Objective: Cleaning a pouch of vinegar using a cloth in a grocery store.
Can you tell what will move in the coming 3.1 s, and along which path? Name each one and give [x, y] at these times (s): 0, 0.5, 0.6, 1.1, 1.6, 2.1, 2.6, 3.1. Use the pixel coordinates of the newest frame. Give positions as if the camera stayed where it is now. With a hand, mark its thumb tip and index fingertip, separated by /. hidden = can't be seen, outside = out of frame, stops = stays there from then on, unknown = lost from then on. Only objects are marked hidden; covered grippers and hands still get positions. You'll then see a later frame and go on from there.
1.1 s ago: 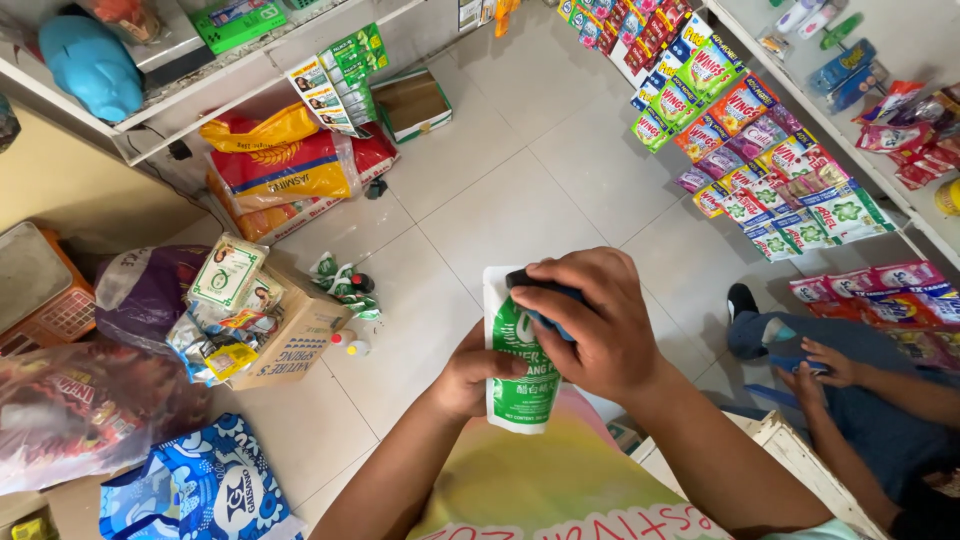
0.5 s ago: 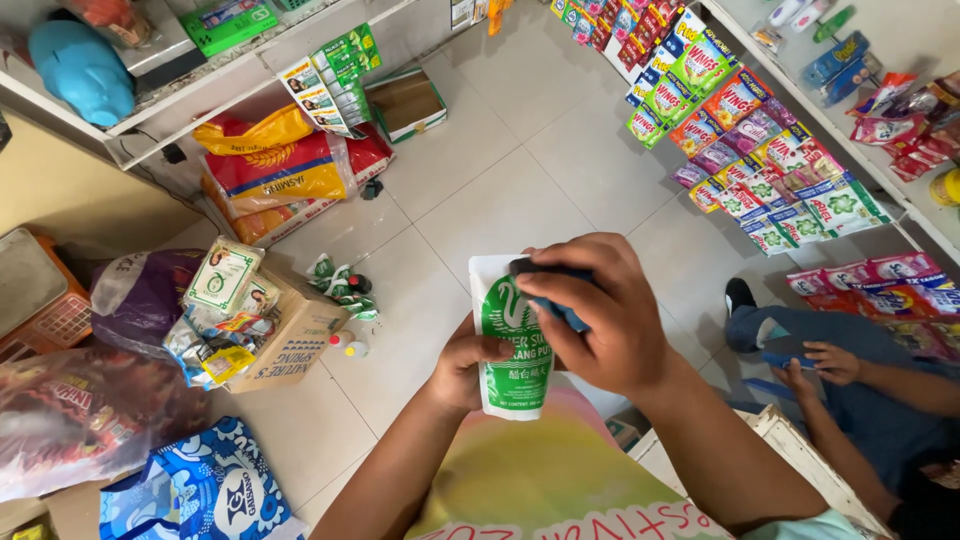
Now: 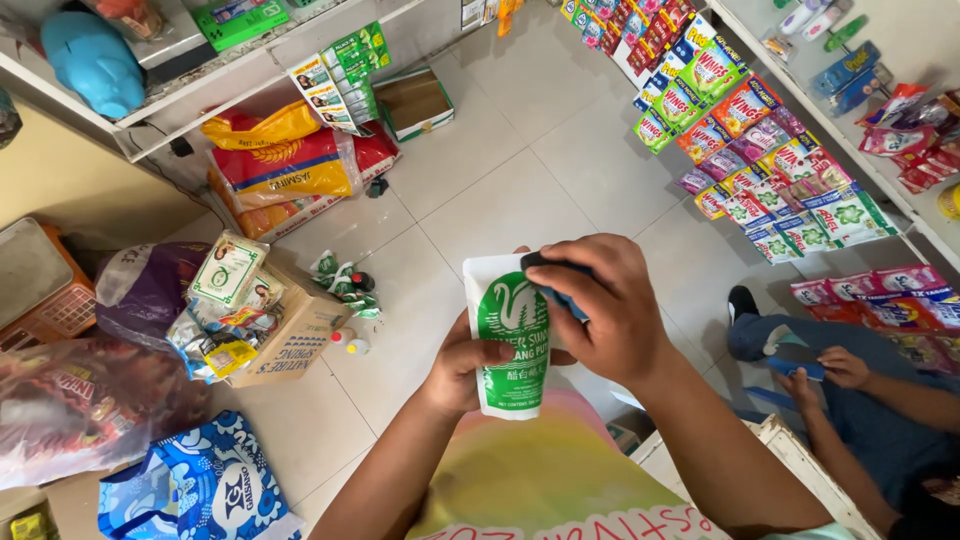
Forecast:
green and white vinegar pouch: [509, 337] [510, 339] [512, 335] [510, 339] [504, 339] [505, 330] [487, 301] [495, 313]
dark blue cloth: [558, 283] [580, 286] [577, 289] [579, 288] [574, 284] [536, 316] [495, 363] [504, 331]
left hand: [500, 353]/[532, 267] [494, 353]/[527, 252] [494, 352]/[528, 252] [488, 350]/[528, 250] [476, 342]/[523, 252] [470, 292]/[514, 245] [436, 263]/[491, 214] [453, 276]/[501, 229]
right hand: [551, 296]/[535, 274] [567, 295]/[558, 268] [563, 297]/[556, 272] [564, 297]/[558, 268] [562, 292]/[553, 265] [530, 329]/[518, 304] [498, 379]/[477, 366] [497, 340]/[483, 319]

